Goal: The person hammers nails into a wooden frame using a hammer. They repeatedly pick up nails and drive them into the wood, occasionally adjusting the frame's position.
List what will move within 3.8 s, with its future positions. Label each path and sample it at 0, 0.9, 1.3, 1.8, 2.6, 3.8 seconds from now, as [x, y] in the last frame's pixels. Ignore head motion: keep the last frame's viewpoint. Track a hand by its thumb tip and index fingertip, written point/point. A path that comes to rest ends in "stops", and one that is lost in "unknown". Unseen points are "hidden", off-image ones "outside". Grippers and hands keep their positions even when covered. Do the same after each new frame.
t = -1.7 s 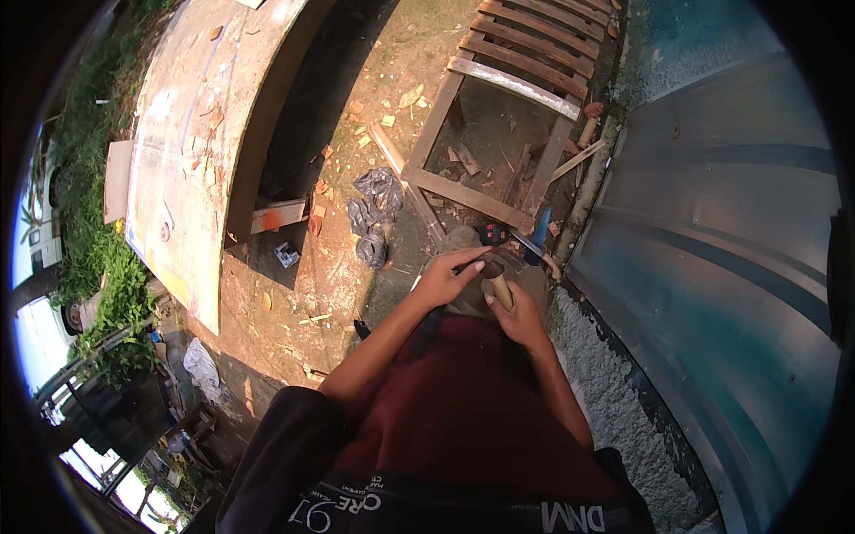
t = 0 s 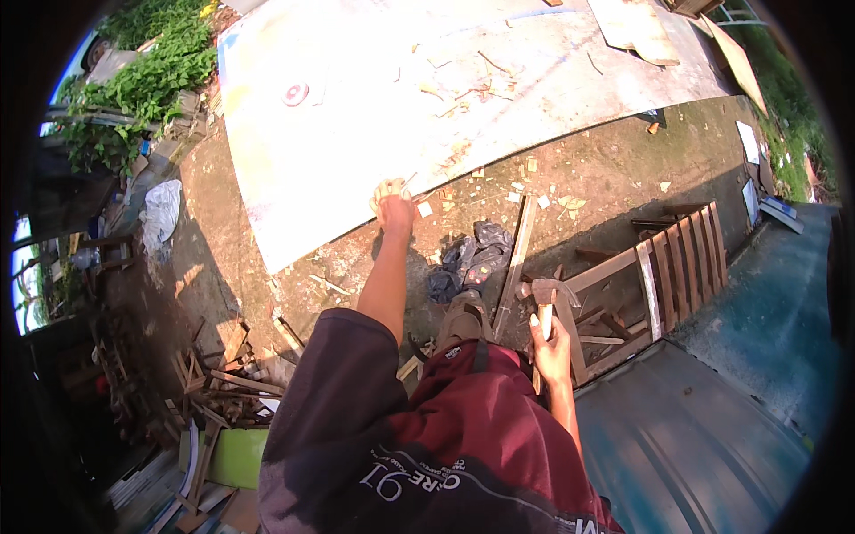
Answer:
claw hammer with wooden handle: [545, 312] [576, 359] [575, 428] [568, 413] [573, 379] [590, 396]
rusty nail: [407, 182] hidden hidden [594, 373] [590, 378] [585, 385]
left hand: [407, 194]/[399, 184] [529, 282]/[530, 276] [558, 345]/[557, 340] [581, 370]/[578, 366] [578, 366]/[581, 363] [584, 371]/[588, 369]
right hand: [533, 320]/[534, 326] [568, 351]/[562, 365] [574, 419]/[568, 423] [571, 405]/[563, 409] [581, 374]/[576, 370] [584, 395]/[584, 398]

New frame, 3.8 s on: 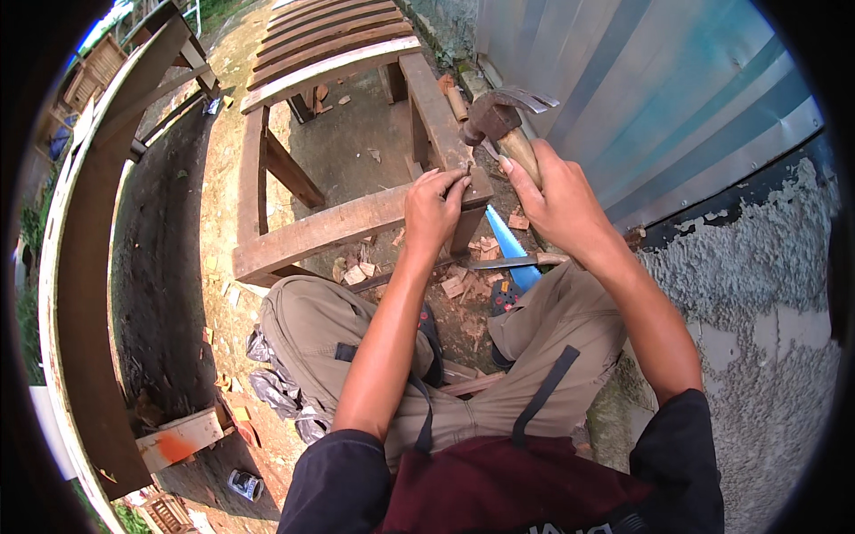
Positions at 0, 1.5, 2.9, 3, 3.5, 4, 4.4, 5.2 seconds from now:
claw hammer with wooden handle: [517, 147] [527, 169] [525, 176] [567, 124] [489, 91] [349, 59] [320, 6] [516, 135]
rusty nail: [469, 167] [467, 184] stops
left hand: [466, 179]/[462, 169] [445, 163]/[427, 182] [439, 161]/[419, 180] [436, 164]/[417, 182] [436, 163]/[416, 177] [428, 162]/[407, 170] [431, 154]/[408, 164] [433, 160]/[413, 174]
right hand: [509, 166]/[528, 168] [518, 179]/[533, 180] [519, 180]/[531, 184] [543, 142]/[546, 153] [466, 89]/[477, 121] [342, 40]/[353, 53] [323, 43]/[334, 54] [515, 141]/[511, 161]

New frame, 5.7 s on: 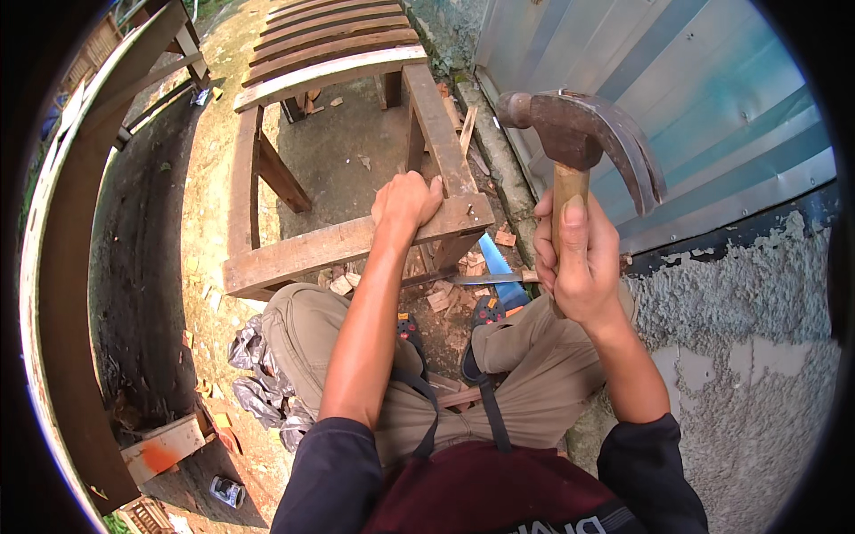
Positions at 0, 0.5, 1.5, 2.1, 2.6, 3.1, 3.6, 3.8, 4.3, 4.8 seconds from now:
claw hammer with wooden handle: [572, 187] [595, 199] [522, 226] [617, 186] [683, 143] [711, 156] [747, 205] [498, 254] [524, 251] [498, 247]
left hand: [438, 180]/[414, 194] [447, 180]/[425, 192] [442, 179]/[421, 193] [436, 182]/[420, 195] [424, 182]/[415, 194] [427, 178]/[410, 192] [425, 179]/[407, 194] [429, 177]/[413, 192] [431, 177]/[420, 196] [427, 166]/[418, 187]
right hand: [561, 200]/[536, 217] [585, 224]/[554, 221] [548, 241]/[536, 267] [629, 240]/[579, 256] [688, 202]/[624, 215] [690, 208]/[612, 204] [718, 247]/[640, 211] [503, 290]/[503, 302] [539, 272]/[536, 310] [515, 274]/[510, 320]

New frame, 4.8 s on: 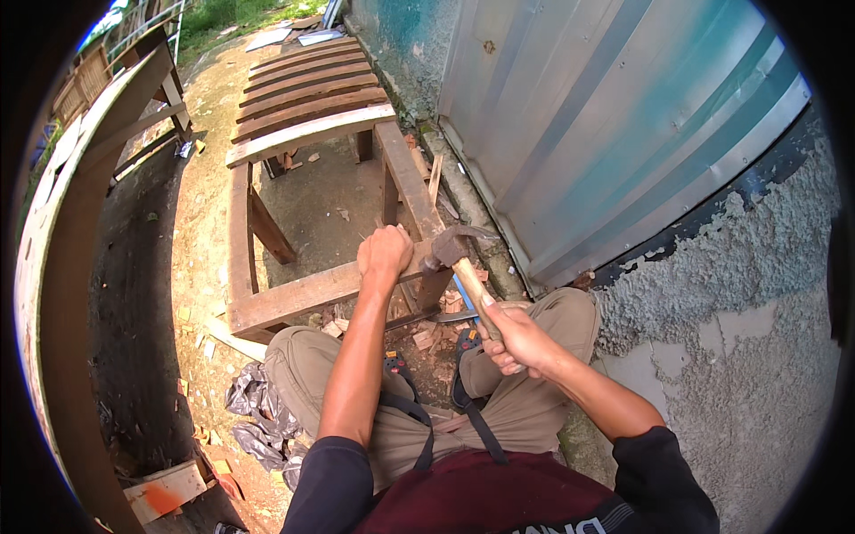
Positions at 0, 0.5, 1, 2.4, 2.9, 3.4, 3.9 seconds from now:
claw hammer with wooden handle: [468, 276] [488, 262] [475, 274] [477, 350] stops
left hand: [401, 215]/[394, 234] [388, 216]/[385, 238] [395, 211]/[396, 231] [408, 241]/[387, 253] [409, 238]/[388, 247] [385, 248]/[376, 254] [390, 247]/[378, 249]
right hand: [485, 297]/[486, 336] [503, 276]/[500, 316] [491, 293]/[493, 317] [483, 357]/[465, 382] stops

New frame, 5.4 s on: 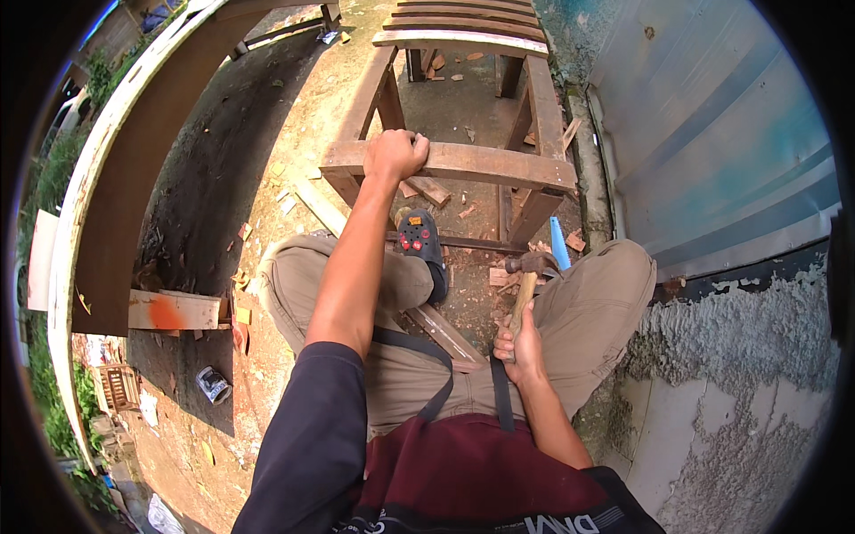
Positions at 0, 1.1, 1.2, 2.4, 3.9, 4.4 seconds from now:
claw hammer with wooden handle: [525, 294] [452, 226] [449, 214] [321, 161] hidden hidden
left hand: [423, 137]/[414, 144] [308, 263]/[314, 264] [305, 267]/[312, 269] [153, 340]/[152, 336] [94, 255]/[90, 264] [98, 258]/[92, 266]
right hand: [532, 297]/[507, 318] [459, 294]/[453, 309] [459, 276]/[452, 289] [261, 223]/[267, 198] [104, 179]/[101, 182] [118, 170]/[115, 165]

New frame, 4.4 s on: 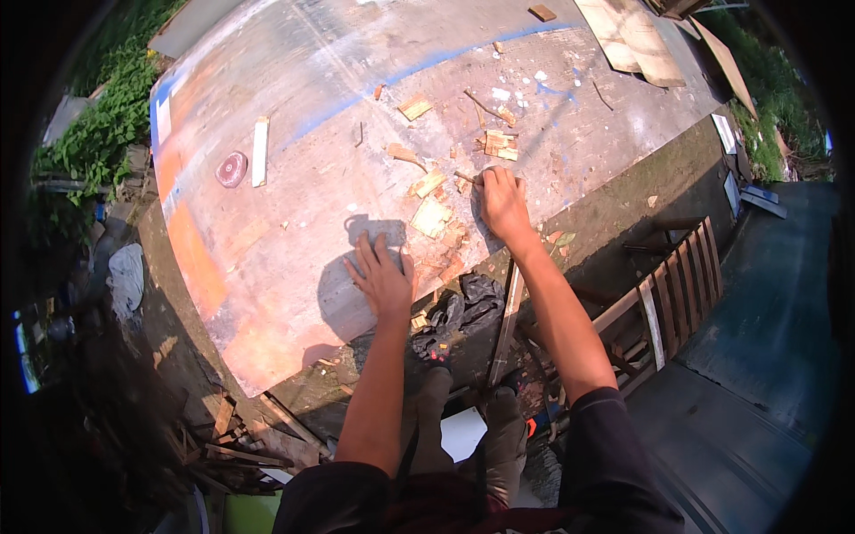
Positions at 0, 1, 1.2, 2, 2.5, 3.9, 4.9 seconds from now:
claw hammer with wooden handle: hidden hidden hidden hidden [572, 384] [558, 358] [581, 443]
rusty nail: [465, 176] [471, 188] [468, 191] [501, 224] [527, 429] [562, 359] [592, 402]
left hand: [402, 253]/[379, 236] [403, 249]/[381, 232] [404, 249]/[381, 232] [401, 247]/[378, 227] [485, 354]/[492, 341] [563, 364]/[565, 352] [589, 402]/[592, 398]
right hand: [481, 189]/[482, 178] [483, 201]/[487, 194] [479, 204]/[482, 201] [499, 244]/[508, 232] [530, 433]/[531, 429] [554, 387]/[565, 379] [578, 446]/[572, 442]

